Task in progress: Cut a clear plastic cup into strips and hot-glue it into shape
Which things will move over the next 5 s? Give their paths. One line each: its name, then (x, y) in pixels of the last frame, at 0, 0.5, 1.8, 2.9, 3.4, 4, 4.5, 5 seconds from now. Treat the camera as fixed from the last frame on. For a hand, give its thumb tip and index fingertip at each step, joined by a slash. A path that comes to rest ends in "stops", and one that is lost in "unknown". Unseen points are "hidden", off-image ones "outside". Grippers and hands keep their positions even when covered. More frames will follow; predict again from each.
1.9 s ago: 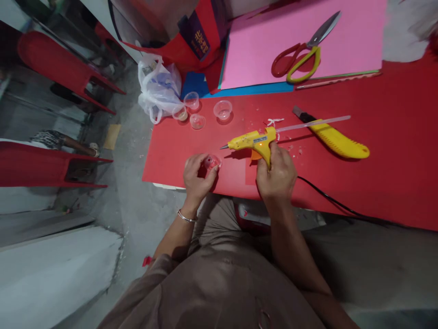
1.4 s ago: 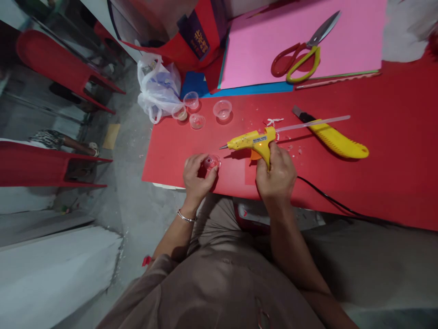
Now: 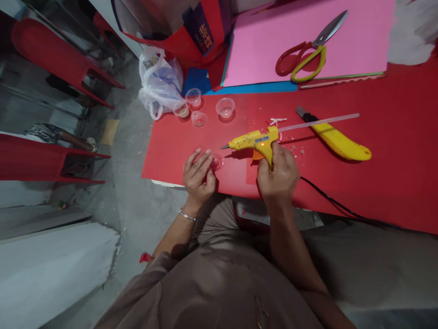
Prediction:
yellow hot glue gun: (257, 141) (256, 140) (261, 145) (259, 141) (273, 154) (246, 158) (248, 165) (255, 166)
clear plastic cup craft piece: (215, 163) (215, 162) (200, 166) (206, 166) (191, 161) (196, 156) (199, 156) (207, 154)
left hand: (209, 171)/(215, 158) (206, 172)/(217, 161) (205, 170)/(190, 152) (207, 173)/(209, 154) (186, 158)/(188, 147) (182, 155)/(190, 149) (199, 161)/(196, 147) (210, 162)/(203, 148)
right hand: (266, 160)/(270, 140) (266, 160)/(270, 140) (268, 164)/(271, 146) (268, 163)/(275, 143) (268, 172)/(275, 168) (235, 181)/(250, 171) (233, 176)/(254, 179) (234, 175)/(258, 180)

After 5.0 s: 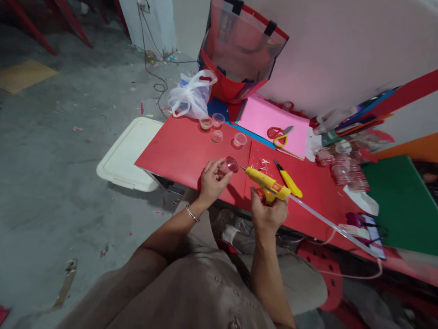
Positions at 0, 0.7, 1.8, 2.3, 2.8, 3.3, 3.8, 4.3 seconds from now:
left hand: (230, 173)/(225, 160) (233, 175)/(227, 166) (238, 177)/(230, 169) (236, 177)/(230, 166) (237, 178)/(230, 169) (238, 178)/(231, 168) (236, 177)/(232, 166) (226, 175)/(224, 164)
right hand: (253, 187)/(263, 195) (260, 186)/(264, 189) (267, 194)/(260, 190) (260, 192)/(256, 189) (261, 195)/(258, 201) (260, 196)/(259, 203) (263, 197)/(260, 205) (266, 189)/(260, 191)

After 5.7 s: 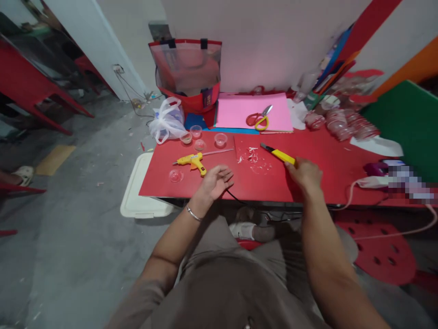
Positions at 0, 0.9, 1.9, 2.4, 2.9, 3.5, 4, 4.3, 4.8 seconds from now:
yellow utility knife: (282, 156) (294, 157) (318, 166) stops
red paper sheet: (275, 157) (283, 164) (213, 171) (153, 239) (179, 235) (322, 165) (318, 152) (323, 142) (296, 111)
left hand: (227, 168)/(226, 169) (257, 166)/(250, 160) (162, 210)/(158, 196) (121, 249)/(117, 242) (181, 263)/(176, 262) (231, 177)/(235, 170) (249, 157)/(242, 143) (254, 163)/(243, 157) (259, 153)/(245, 146)
right hand: (287, 163)/(294, 161) (296, 166)/(302, 163) (274, 165)/(266, 164) (187, 223)/(184, 218) (200, 221)/(202, 219) (374, 191)/(375, 183) (360, 172)/(361, 169) (366, 162)/(367, 160) (303, 151)/(302, 151)

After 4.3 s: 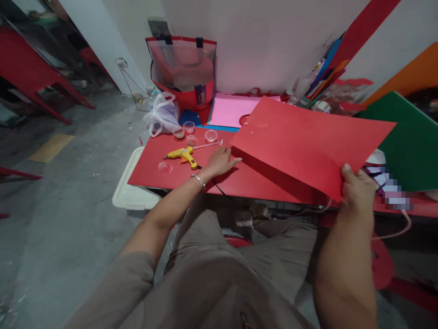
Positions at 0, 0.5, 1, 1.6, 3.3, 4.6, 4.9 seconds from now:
red paper sheet: (308, 146) (283, 115) (276, 136) (273, 137) (280, 161) (270, 162) (268, 164)
left hand: (240, 161)/(233, 156) (247, 153)/(236, 145) (227, 147)/(231, 139) (250, 176)/(244, 159) (231, 177)/(230, 171) (241, 180)/(236, 168) (260, 191)/(250, 173)
right hand: (344, 167)/(345, 165) (287, 153)/(287, 153) (277, 155)/(279, 155) (277, 156)/(279, 155) (303, 161)/(310, 162) (321, 184)/(329, 181) (313, 182)/(324, 176)

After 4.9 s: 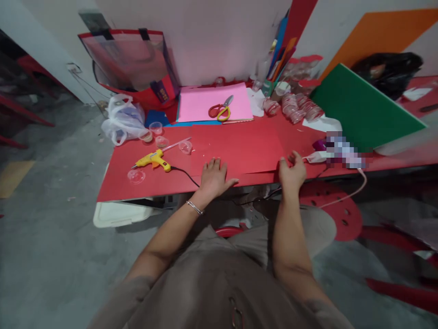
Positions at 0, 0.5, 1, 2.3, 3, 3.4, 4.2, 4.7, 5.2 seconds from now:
yellow hot glue gun: (153, 160) (153, 160) (153, 160) (153, 160) (152, 154) (184, 135) (202, 134) (196, 138) (196, 138)
clear plastic cup craft piece: (136, 175) (136, 175) (136, 175) (136, 175) (129, 178) (160, 173) (162, 172) hidden hidden
yellow utility knife: (273, 146) (273, 146) (285, 132) (243, 151) stops
left hand: (236, 179)/(225, 163) (238, 165)/(234, 161) (242, 171)/(236, 160) (157, 190)/(159, 190) (135, 176)/(125, 175) (163, 174)/(156, 165) (168, 174)/(159, 165) (160, 179)/(142, 160) (110, 185)/(113, 167)
right hand: (283, 159)/(291, 152) (266, 149)/(255, 144) (287, 138)/(285, 134) (161, 169)/(163, 155) (161, 161)/(166, 157) (190, 148)/(197, 140) (208, 140)/(212, 136) (141, 165)/(135, 144) (138, 166)/(133, 148)

